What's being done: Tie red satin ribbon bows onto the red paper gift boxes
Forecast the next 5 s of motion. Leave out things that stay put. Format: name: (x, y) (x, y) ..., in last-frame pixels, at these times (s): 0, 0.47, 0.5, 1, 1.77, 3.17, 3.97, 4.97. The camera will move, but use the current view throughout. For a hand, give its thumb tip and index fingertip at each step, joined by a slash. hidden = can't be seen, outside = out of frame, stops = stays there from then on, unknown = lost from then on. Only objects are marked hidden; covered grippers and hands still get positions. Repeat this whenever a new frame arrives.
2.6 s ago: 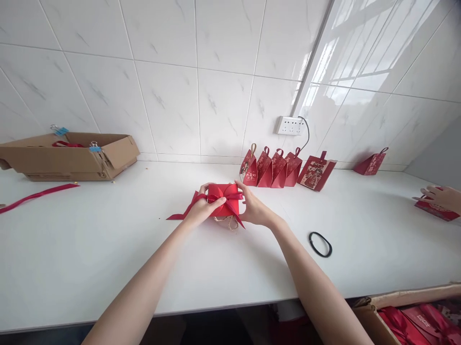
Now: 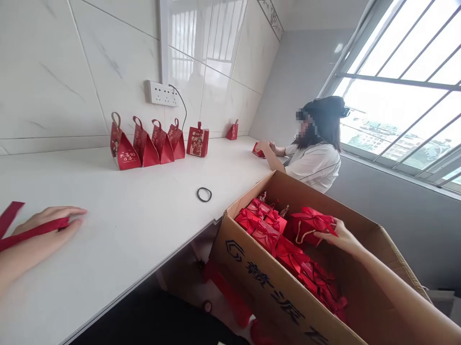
red gift box with ribbon bow and rope handle: (310, 227) (298, 247) (298, 247) (293, 238) hidden hidden hidden hidden
red satin ribbon: hidden (27, 234) (27, 235) (1, 244) outside (65, 224) (60, 227) (66, 225)
right hand: (315, 227)/(324, 216) (299, 249)/(297, 244) (300, 249)/(298, 245) (309, 217)/(305, 216) outside/(15, 234) (52, 214)/(63, 209) (53, 220)/(52, 221) (48, 205)/(61, 214)

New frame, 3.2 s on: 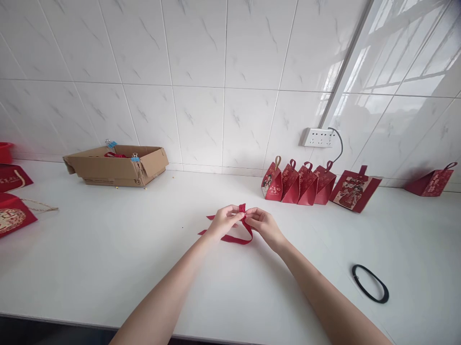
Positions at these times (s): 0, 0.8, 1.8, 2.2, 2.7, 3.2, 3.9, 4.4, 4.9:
red satin ribbon: (245, 227) (243, 229) (247, 229) (247, 230) (249, 228) (248, 228) (297, 217) (290, 217) (285, 221)
red bride-and-groom gift box with gold loop: (272, 182) (272, 182) (272, 182) (272, 182) (272, 182) (272, 182) (272, 182) (271, 183) (256, 189)
left hand: (246, 213)/(245, 213) (243, 207)/(240, 210) (247, 213)/(244, 217) (246, 214)/(244, 216) (247, 216)/(245, 218) (247, 215)/(246, 218) (242, 214)/(241, 217) (239, 211)/(240, 215) (231, 205)/(232, 209)
right hand: (244, 218)/(245, 216) (242, 222)/(241, 222) (246, 212)/(245, 219) (246, 213)/(247, 217) (247, 210)/(249, 216) (247, 211)/(247, 217) (299, 176)/(300, 177) (273, 175)/(279, 178) (268, 173)/(268, 179)

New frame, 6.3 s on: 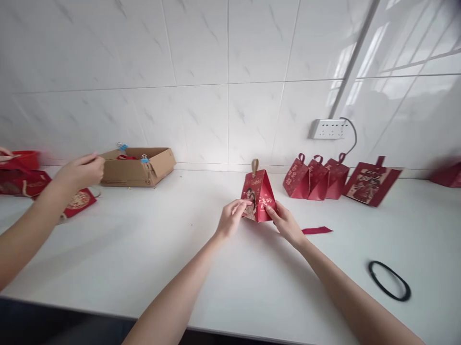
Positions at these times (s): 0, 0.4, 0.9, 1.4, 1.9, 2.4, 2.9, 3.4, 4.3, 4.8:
red satin ribbon: (311, 231) (283, 232) (297, 229) (368, 131) (364, 235) stops
red bride-and-groom gift box with gold loop: (259, 196) (259, 192) (252, 191) (237, 187) (251, 189) (255, 203) (254, 199) (262, 199) (263, 196) (257, 197)
left hand: (247, 203)/(252, 205) (237, 194)/(238, 191) (235, 194)/(239, 195) (229, 191)/(228, 193) (238, 196)/(236, 192) (235, 192)/(235, 191) (257, 209)/(244, 190) (256, 218)/(257, 205) (240, 194)/(241, 191) (249, 200)/(243, 190)
right hand: (266, 205)/(266, 210) (274, 205)/(270, 205) (280, 200)/(275, 206) (398, 107)/(387, 104) (271, 191)/(282, 197) (264, 200)/(257, 202) (264, 201)/(255, 203) (264, 204)/(265, 195) (279, 195)/(262, 194) (275, 194)/(270, 200)

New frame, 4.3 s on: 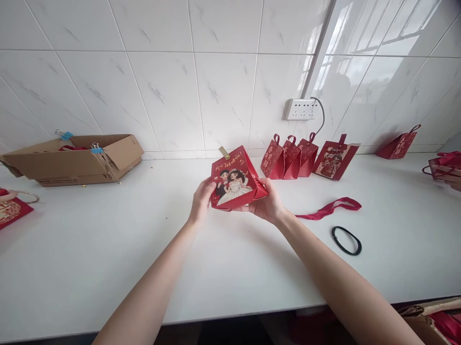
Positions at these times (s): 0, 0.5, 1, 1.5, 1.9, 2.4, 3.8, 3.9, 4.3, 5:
red bride-and-groom gift box with gold loop: (236, 180) (230, 182) (233, 182) (234, 183) (258, 155) (253, 158) stops
red triangular gift box with gold lettering: (291, 160) (291, 160) (291, 160) (291, 160) (291, 160) (291, 160) (240, 192) (240, 192) (244, 194) (243, 184)
left hand: (214, 181)/(216, 177) (224, 186)/(218, 176) (217, 182)/(217, 174) (229, 192)/(219, 176) (224, 204)/(227, 195) (225, 207)/(229, 203) (236, 207)/(227, 181) (234, 205)/(227, 181) (237, 205)/(226, 185) (238, 207)/(225, 180)
right hand: (254, 178)/(238, 178) (250, 177)/(246, 184) (247, 178)/(241, 184) (244, 181)/(237, 185) (255, 175)/(263, 170) (263, 167)/(269, 165) (246, 185)/(243, 189) (246, 186)/(243, 191) unknown

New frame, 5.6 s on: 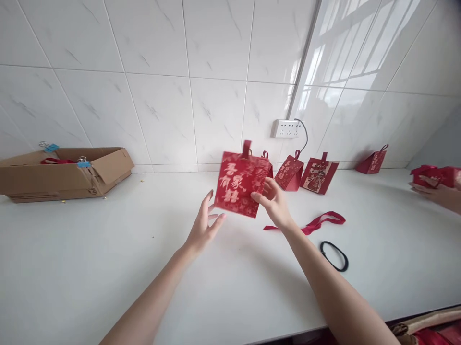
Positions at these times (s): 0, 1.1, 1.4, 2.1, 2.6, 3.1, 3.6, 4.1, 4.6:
red triangular gift box with gold lettering: (243, 184) (272, 176) stops
red triangular gift box with gold lettering: (290, 173) (293, 170) (317, 124) (214, 209) (224, 206) (214, 211) (213, 219) (213, 224) (215, 225)
left hand: (224, 215)/(215, 193) (221, 226)/(227, 223) (223, 225)/(229, 219) unknown
right hand: (255, 190)/(260, 178) (292, 168)/(303, 169) (317, 132)/(319, 134) (231, 201)/(222, 198) (253, 190)/(243, 191) (247, 204)/(247, 195) (245, 204)/(243, 202) (247, 198)/(241, 192) (246, 197)/(237, 195)

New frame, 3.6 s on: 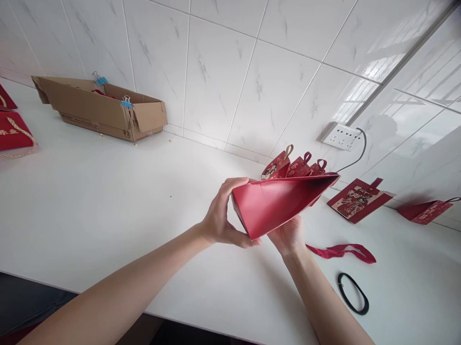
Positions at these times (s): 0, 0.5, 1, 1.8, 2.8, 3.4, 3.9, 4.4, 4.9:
red triangular gift box with gold lettering: (275, 202) (279, 209) (277, 210) (272, 177) (344, 186) stops
red gift box with cream illustrated panel: (359, 200) (359, 200) (359, 200) (359, 200) (359, 200) (360, 200) (367, 196) (311, 150) (244, 188)
left hand: (262, 252)/(246, 181) (263, 258)/(251, 188) (270, 258)/(261, 190) (244, 194)/(234, 162) (239, 211)/(247, 205) (239, 212)/(246, 206) (240, 212)/(247, 207) (248, 200)/(244, 178) (231, 183)/(232, 184)
right hand: (278, 199)/(277, 196) (284, 193)/(277, 184) (283, 192)/(272, 186) (287, 190)/(285, 183) (326, 189)/(337, 194) (356, 206)/(362, 209) (376, 203)/(377, 203) (338, 168)/(337, 177) (291, 166)/(274, 176)

